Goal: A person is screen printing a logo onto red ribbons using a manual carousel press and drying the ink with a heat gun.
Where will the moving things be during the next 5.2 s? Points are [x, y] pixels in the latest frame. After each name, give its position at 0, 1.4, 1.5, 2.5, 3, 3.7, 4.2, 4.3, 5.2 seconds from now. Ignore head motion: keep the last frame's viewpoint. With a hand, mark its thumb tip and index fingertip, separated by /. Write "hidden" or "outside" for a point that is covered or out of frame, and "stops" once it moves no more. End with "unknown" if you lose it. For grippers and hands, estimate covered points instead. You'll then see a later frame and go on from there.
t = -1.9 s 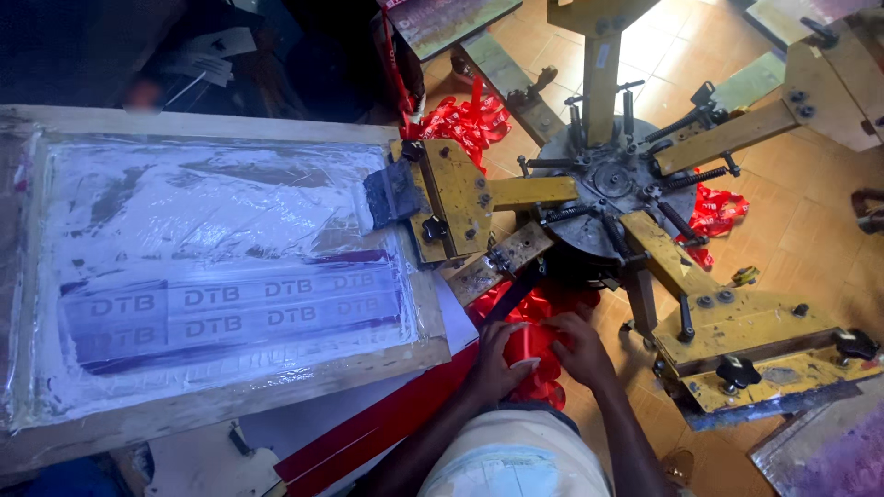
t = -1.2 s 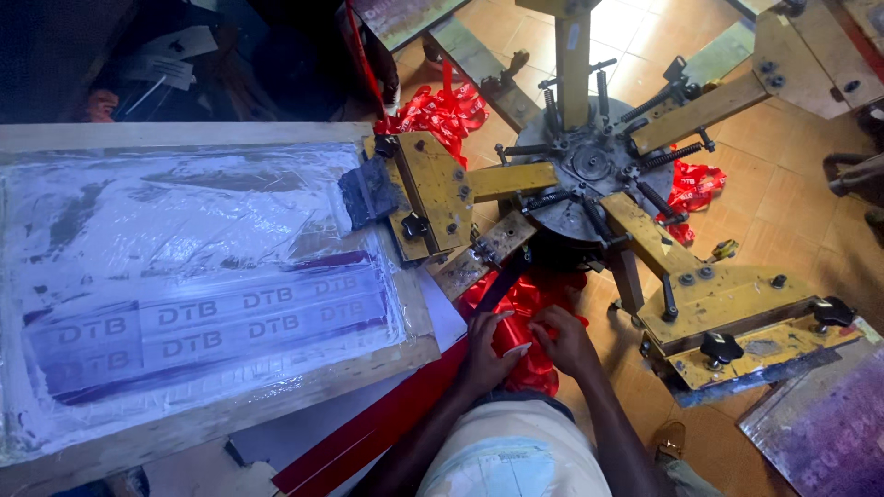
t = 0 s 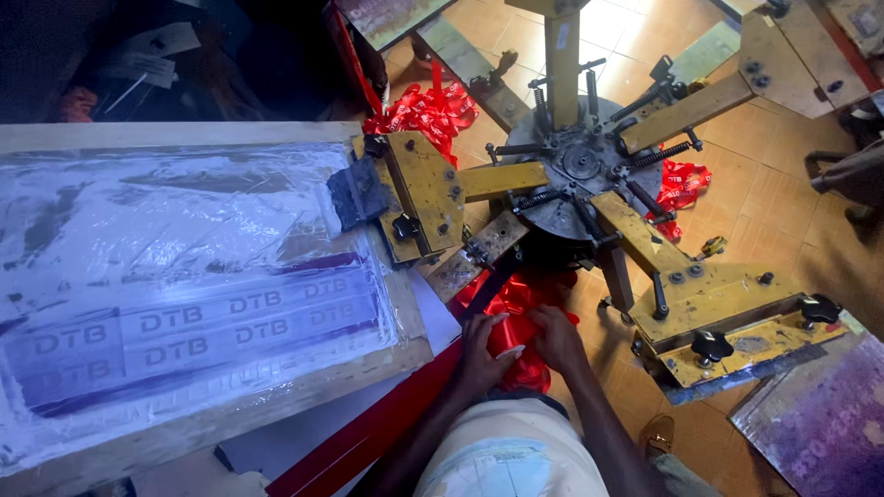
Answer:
white ribbon spool: [506, 335] [500, 338] [503, 335] [504, 340] [501, 336] [502, 331] [476, 351] [471, 355] outside
left hand: [519, 353]/[507, 316] [514, 349]/[498, 313] [518, 351]/[502, 314] [518, 355]/[503, 320] [518, 350]/[504, 313] [522, 348]/[502, 309] [479, 340]/[486, 326] [472, 342]/[483, 329] outside
right hand: [538, 336]/[526, 315] [536, 318]/[536, 311] [534, 325]/[533, 304] [540, 333]/[530, 309] [540, 321]/[531, 306] [525, 317]/[523, 307] [491, 339]/[477, 329] [486, 340]/[472, 333] outside

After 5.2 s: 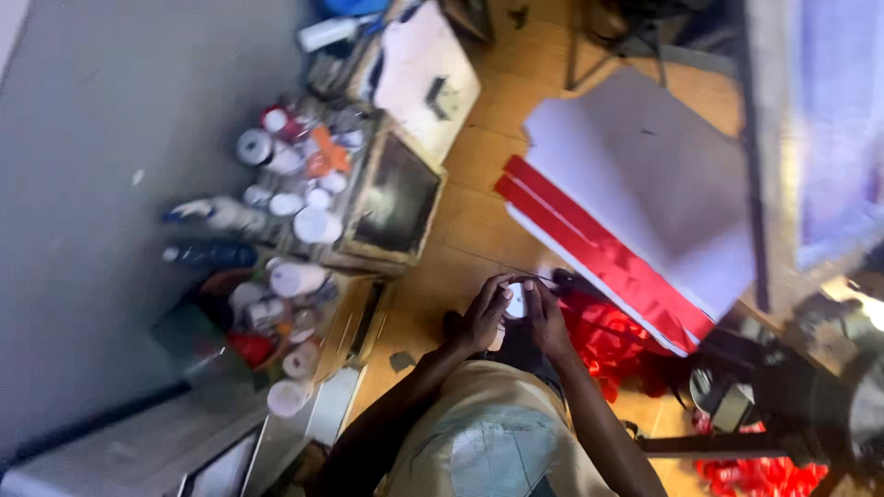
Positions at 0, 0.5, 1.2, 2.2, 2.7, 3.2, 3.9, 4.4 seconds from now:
white ribbon spool: [514, 300] [415, 283] [345, 268] [300, 239] [287, 221] [365, 215] stops
left hand: [510, 285]/[513, 271] [426, 269]/[436, 268] [367, 260]/[374, 258] [331, 250]/[331, 250] [325, 226]/[318, 231] [336, 230]/[325, 238] [381, 267]/[389, 267] [466, 267]/[467, 265]
right hand: [530, 278]/[513, 277] [432, 274]/[434, 269] [379, 259]/[378, 249] [330, 234]/[332, 227] [326, 223]/[317, 220] [346, 230]/[339, 227] [383, 273]/[381, 274] [460, 278]/[462, 283]

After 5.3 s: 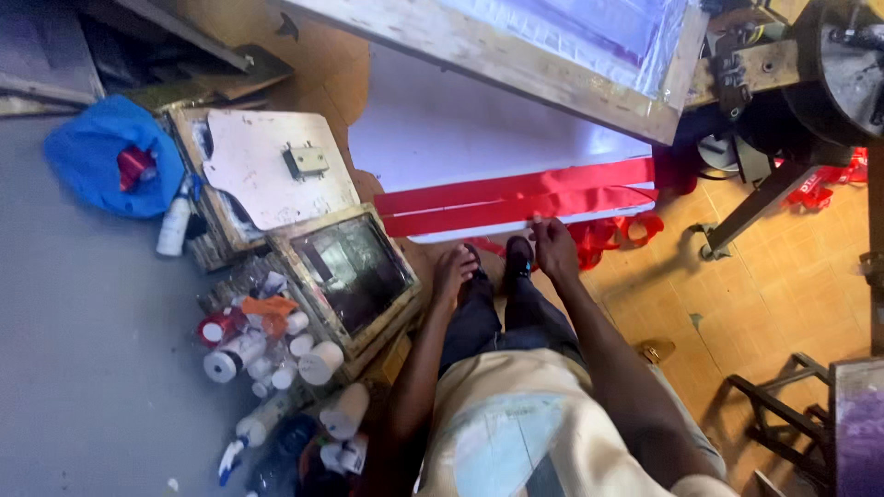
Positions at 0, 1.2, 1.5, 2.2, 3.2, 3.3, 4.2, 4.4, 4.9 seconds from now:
red satin ribbon strip: [514, 211] [514, 211] [514, 211] [514, 211] [504, 211] [510, 211] [510, 203] [501, 200] [500, 198]
left hand: [460, 252]/[464, 250] [490, 226]/[492, 227] [528, 221]/[528, 219] [544, 224]/[543, 202] [386, 223]/[388, 225] [391, 230]/[393, 222] [397, 205]/[394, 211] [392, 202]/[391, 209] [386, 202]/[387, 211]
right hand: [536, 221]/[535, 233] [526, 218]/[525, 226] [570, 215]/[573, 209] [611, 190]/[627, 177] [620, 188]/[628, 192] [613, 193]/[627, 189] [636, 183]/[647, 186] [621, 183]/[646, 183] [627, 180]/[637, 184]

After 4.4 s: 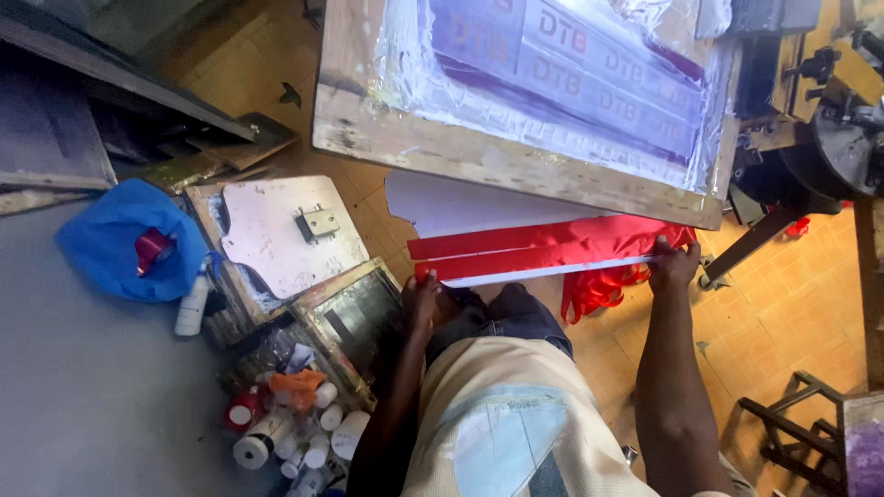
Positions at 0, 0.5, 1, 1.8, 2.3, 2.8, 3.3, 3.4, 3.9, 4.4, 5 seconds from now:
red satin ribbon strip: [539, 257] [542, 255] [545, 256] [570, 255] [571, 257] [559, 263] [551, 269] [551, 260] [551, 266] [551, 263] [545, 260]
left hand: [432, 269]/[429, 274] [426, 269]/[425, 275] [411, 269]/[413, 274] [430, 258]/[430, 263] [437, 276]/[433, 280] [430, 284]/[425, 287] [427, 286]/[421, 288] [429, 282]/[424, 285] [433, 286]/[431, 291] [430, 281]/[426, 283] [425, 275]/[421, 278]
right hand: [657, 235]/[682, 234] [665, 234]/[675, 238] [663, 233]/[672, 229] [700, 236]/[708, 239] [705, 231]/[711, 232] [677, 239]/[681, 239] [662, 247]/[674, 246] [664, 245]/[673, 245] [676, 261]/[679, 261] [666, 251]/[679, 265] [661, 250]/[674, 256]

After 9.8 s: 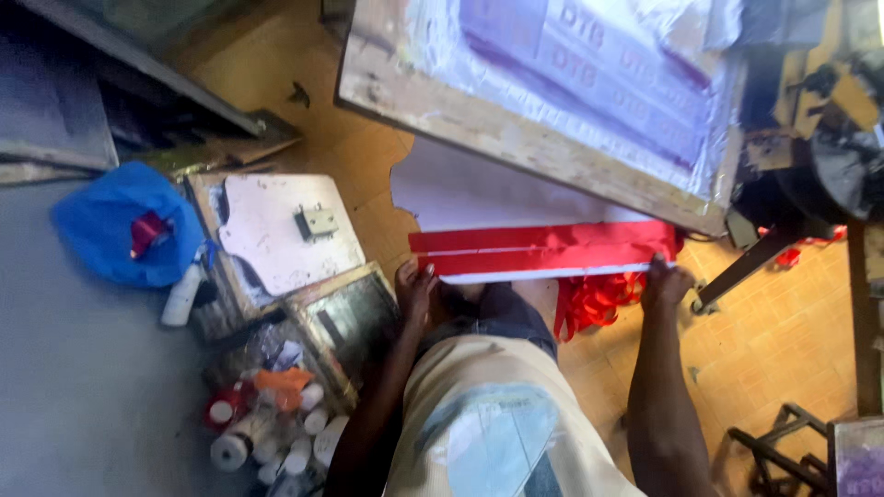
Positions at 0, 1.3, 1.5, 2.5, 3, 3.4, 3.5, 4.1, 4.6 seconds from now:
red satin ribbon strip: [540, 236] [549, 246] [552, 244] [553, 258] [550, 250] stops
left hand: [432, 263]/[411, 261] [430, 253]/[430, 259] [427, 257]/[428, 261] [422, 263]/[421, 270] [421, 259]/[424, 257] [425, 259]/[425, 256] [425, 260]/[426, 258] [432, 262]/[429, 266] [430, 264]/[428, 267]
right hand: [659, 253]/[680, 270] [683, 226]/[670, 231] [690, 228]/[666, 229] [686, 246]/[695, 243] [677, 232]/[683, 240] [667, 233]/[673, 233] [667, 231]/[666, 231] [664, 239]/[671, 249] [665, 236]/[673, 242]

